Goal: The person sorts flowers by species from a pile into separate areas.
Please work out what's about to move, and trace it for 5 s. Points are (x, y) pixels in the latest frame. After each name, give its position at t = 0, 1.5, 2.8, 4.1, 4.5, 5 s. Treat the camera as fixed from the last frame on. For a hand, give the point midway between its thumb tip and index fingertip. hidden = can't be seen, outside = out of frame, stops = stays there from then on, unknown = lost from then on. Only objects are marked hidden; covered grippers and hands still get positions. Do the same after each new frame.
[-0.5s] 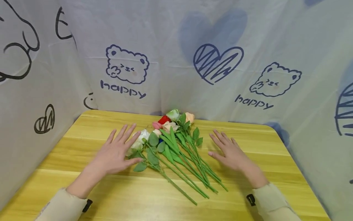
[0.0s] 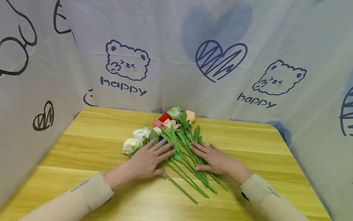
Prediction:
bunch of artificial flowers: (173, 144) (120, 140) (101, 130) (99, 131) (97, 128) (97, 128)
peach rose: (193, 132) (139, 132) (122, 127) stops
pale green rose: (182, 124) (133, 125) (118, 118) (119, 120) stops
pale pink rose: (175, 132) (123, 128) (107, 121) stops
left hand: (171, 159) (113, 149) (98, 127) (101, 131) (109, 141) (114, 144)
right hand: (190, 155) (127, 160) (96, 151) (112, 147) (119, 148) (121, 154)

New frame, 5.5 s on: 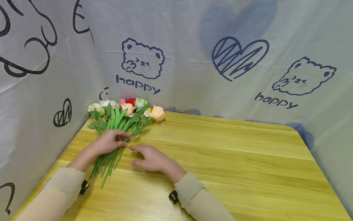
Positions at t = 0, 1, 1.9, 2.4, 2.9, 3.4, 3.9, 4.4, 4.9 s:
peach rose: (141, 125) (139, 107) (143, 106) (178, 108) (228, 117) (277, 134) (295, 147) (299, 150) (297, 149)
left hand: (131, 139) (140, 122) (144, 121) (139, 125) (132, 135) (133, 138) (132, 140) stops
right hand: (131, 152) (133, 143) (143, 143) (179, 146) (222, 156) (267, 170) (293, 179) (305, 182) (303, 181)

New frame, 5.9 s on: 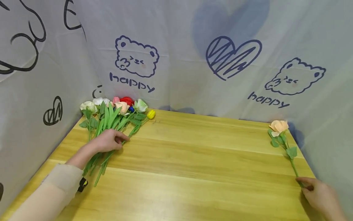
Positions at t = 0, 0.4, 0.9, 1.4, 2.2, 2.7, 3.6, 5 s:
yellow tulip: (134, 132) (136, 131) (141, 122) (152, 113) (179, 111) (181, 111) (195, 116) (219, 146)
left hand: (128, 141) (130, 141) (136, 135) (152, 127) (179, 126) (180, 127) (168, 126) (121, 137)
right hand: (293, 180) (291, 176) (275, 154) (241, 141) (186, 145) (177, 146) (192, 150) (218, 168)

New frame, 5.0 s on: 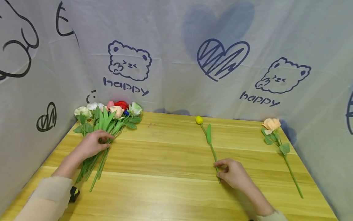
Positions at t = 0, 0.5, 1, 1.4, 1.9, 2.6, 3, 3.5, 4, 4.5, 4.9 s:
pale green rose: (121, 126) (121, 126) (121, 127) (120, 124) (117, 117) (139, 105) (165, 105) (180, 112) (179, 113) (190, 115) (213, 118)
left hand: (116, 140) (116, 141) (115, 140) (114, 137) (114, 130) (142, 120) (166, 123) (181, 128) (181, 129) (174, 127) (155, 126)
right hand: (213, 168) (212, 168) (212, 168) (212, 168) (213, 161) (203, 140) (184, 145) (180, 149) (182, 149) (192, 151) (212, 154)

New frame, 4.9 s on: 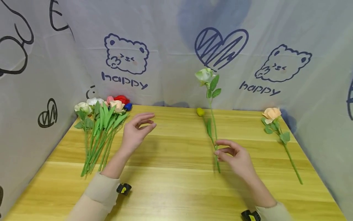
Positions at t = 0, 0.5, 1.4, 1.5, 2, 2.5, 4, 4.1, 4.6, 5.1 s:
pale green rose: (212, 110) (244, 118) (273, 135) (274, 136) stops
blue tulip: (115, 125) (115, 125) (115, 125) (115, 125) (115, 125) (114, 126) (134, 110) (137, 109) (158, 104) (174, 105)
left hand: (155, 120) (128, 124) (111, 139) (112, 139) (112, 139) (111, 138) (135, 124) (138, 123) (158, 120) (174, 122)
right hand: (212, 145) (241, 150) (276, 160) (278, 160) (277, 159) (276, 159) (235, 139) (227, 139) (195, 139) (174, 142)

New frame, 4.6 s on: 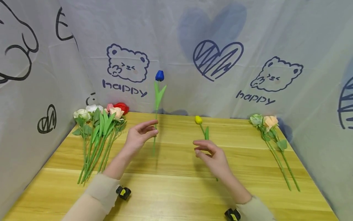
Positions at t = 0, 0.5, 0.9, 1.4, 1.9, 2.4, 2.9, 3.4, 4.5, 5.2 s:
blue tulip: (157, 109) (173, 111) (176, 112) (176, 112) (193, 120) (209, 134) (215, 144) stops
pale pink rose: (111, 128) (111, 128) (111, 128) (111, 128) (111, 128) (111, 128) (111, 128) (111, 128) (109, 129) (118, 123)
left hand: (157, 126) (172, 128) (176, 129) (174, 129) (155, 128) (128, 134) (112, 145) (113, 150) (111, 146) (123, 134)
right hand: (193, 145) (172, 148) (173, 147) (177, 148) (195, 154) (213, 161) (217, 169) (216, 171) (216, 169) (217, 148)

